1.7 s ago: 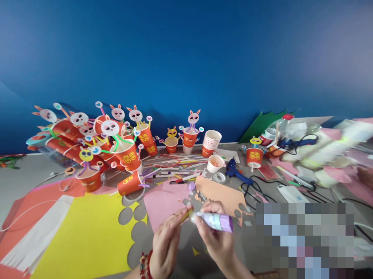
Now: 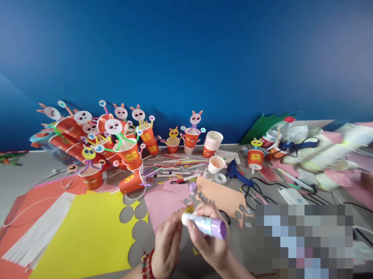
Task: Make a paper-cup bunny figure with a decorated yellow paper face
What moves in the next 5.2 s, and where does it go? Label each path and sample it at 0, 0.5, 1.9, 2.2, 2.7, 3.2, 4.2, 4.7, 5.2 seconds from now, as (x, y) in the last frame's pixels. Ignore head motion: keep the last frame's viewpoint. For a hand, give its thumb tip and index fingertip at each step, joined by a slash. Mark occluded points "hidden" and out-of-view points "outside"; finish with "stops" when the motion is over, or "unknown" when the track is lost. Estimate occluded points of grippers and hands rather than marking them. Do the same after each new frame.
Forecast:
purple and white glue stick: (205, 225) (205, 225) (205, 233) (208, 224) (212, 215) (214, 216) (204, 231) (206, 234) (209, 228)
round yellow paper face: (188, 210) (188, 208) (189, 209) (186, 215) stops
right hand: (190, 217)/(195, 217) (191, 217)/(195, 216) (191, 220)/(194, 220) (194, 215)/(199, 216) (200, 209)/(204, 212) (200, 208)/(204, 212) (189, 224)/(193, 223) (192, 225)/(197, 223) (197, 219)/(201, 218)

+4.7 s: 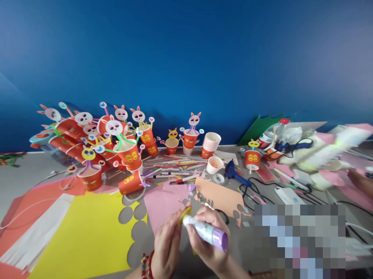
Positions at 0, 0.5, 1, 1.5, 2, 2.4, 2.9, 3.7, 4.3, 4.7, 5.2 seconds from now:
purple and white glue stick: (205, 231) (207, 225) (211, 222) (224, 223) (207, 222) (210, 212) (207, 214) (224, 203) (209, 210) (214, 203) (239, 184)
round yellow paper face: (185, 214) (185, 215) (185, 216) (185, 213) (187, 213) (185, 214) (185, 211) (181, 204) (179, 202) (174, 198) (175, 200)
left hand: (178, 232)/(181, 216) (179, 232)/(184, 215) (178, 231)/(182, 215) (177, 227)/(181, 209) (180, 230)/(185, 213) (179, 228)/(184, 213) (180, 228)/(184, 210) (173, 208)/(175, 198) (174, 204)/(174, 198) (167, 200)/(166, 192) (169, 203)/(168, 195)
right hand: (191, 223)/(196, 221) (196, 216)/(200, 216) (198, 216)/(203, 215) (208, 212)/(215, 213) (195, 217)/(199, 216) (199, 206)/(203, 210) (193, 209)/(199, 212) (221, 197)/(215, 199) (220, 214)/(207, 197) (215, 208)/(220, 192) (237, 186)/(248, 176)

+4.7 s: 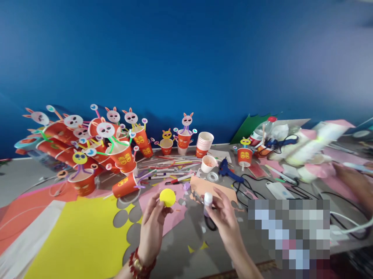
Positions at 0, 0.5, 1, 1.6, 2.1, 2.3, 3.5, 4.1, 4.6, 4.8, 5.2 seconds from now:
purple and white glue stick: (208, 201) (231, 181) (226, 178) stops
round yellow paper face: (168, 198) (169, 200) (169, 199) (169, 199) (171, 199) (171, 199) (169, 198) (171, 200) (175, 212) (172, 210) (177, 203)
purple glue stick cap: (186, 186) (186, 186) (186, 186) (192, 183) (233, 173) stops
left hand: (161, 201)/(161, 193) (163, 203)/(162, 195) (163, 202)/(163, 194) (162, 201)/(162, 193) (164, 202)/(165, 194) (164, 201)/(165, 194) (163, 200)/(163, 193) (165, 201)/(166, 196) (177, 210)/(177, 206) (175, 212)/(171, 220) (168, 200)/(177, 205)
right hand: (208, 205)/(213, 190) (229, 183)/(239, 173) (227, 181)/(240, 169) (193, 184)/(190, 179) (237, 170)/(237, 164) (235, 171)/(235, 163) (230, 173)/(228, 167) (229, 177)/(234, 168) (181, 205)/(180, 205) (178, 207)/(179, 206) (183, 201)/(186, 205)

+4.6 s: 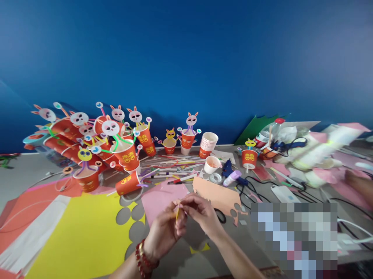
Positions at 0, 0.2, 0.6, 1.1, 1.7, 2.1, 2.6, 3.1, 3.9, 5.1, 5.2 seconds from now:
round yellow paper face: (178, 212) (175, 210) (180, 203) (166, 199) (167, 202) (171, 208) (174, 211) (175, 212) stops
small peach paper ear: hidden hidden hidden hidden hidden (177, 194) (174, 200) (174, 201) stops
left hand: (180, 211)/(180, 206) (178, 213)/(174, 220) (171, 200)/(180, 205) (165, 199)/(162, 203) (166, 201)/(164, 206) (171, 205)/(166, 211) (173, 208)/(169, 215) stops
right hand: (184, 205)/(183, 206) (181, 207)/(181, 207) (187, 201)/(189, 206) (184, 201)/(182, 205) (181, 202)/(176, 202) (178, 193)/(178, 193) (174, 197)/(176, 198) (174, 197)/(176, 199) (173, 200)/(175, 202) stops

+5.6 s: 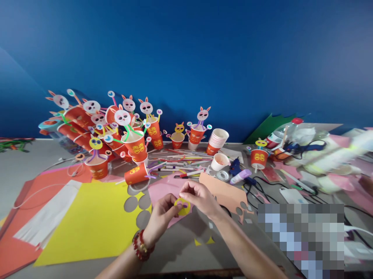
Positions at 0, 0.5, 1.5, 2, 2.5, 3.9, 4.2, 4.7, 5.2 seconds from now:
round yellow paper face: (182, 207) (173, 195) (179, 201) (182, 205) stops
small peach paper ear: (180, 195) (169, 186) (175, 192) (178, 196) stops
left hand: (183, 203)/(177, 208) (173, 193)/(169, 199) (179, 198)/(173, 205) (181, 202)/(176, 207) stops
right hand: (180, 194)/(182, 195) (186, 193)/(186, 195) (189, 193)/(189, 194) (187, 192)/(189, 196) (186, 192)/(190, 196) (187, 194)/(189, 196) stops

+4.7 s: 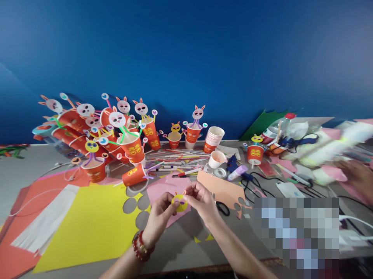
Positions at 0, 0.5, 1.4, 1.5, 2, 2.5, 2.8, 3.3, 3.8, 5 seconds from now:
round yellow paper face: (180, 203) (180, 203) (179, 202) (179, 203) (179, 202) (178, 199) (179, 196) (180, 196) (177, 196) (185, 200)
small peach paper ear: (176, 194) (176, 194) (176, 193) (176, 193) (175, 193) (174, 190) (175, 190) (177, 189) (180, 189) (191, 192)
small peach paper ear: (184, 193) (184, 193) (184, 192) (184, 192) (184, 192) (182, 190) (179, 190) (175, 189) (171, 188) (183, 189)
left hand: (179, 200)/(175, 206) (179, 200)/(174, 206) (179, 200)/(174, 206) (179, 200)/(174, 206) (178, 200)/(175, 205) (177, 198)/(175, 201) (177, 197)/(175, 198) (175, 200)/(177, 197) (173, 197)/(176, 195) (185, 204)/(182, 195)
right hand: (183, 195)/(187, 193) (183, 195)/(187, 193) (184, 195)/(186, 193) (184, 196)/(186, 193) (183, 196)/(185, 192) (183, 201)/(187, 207) (187, 201)/(189, 208) (181, 206)/(178, 208) (208, 203)/(204, 206) (244, 174)/(239, 167)

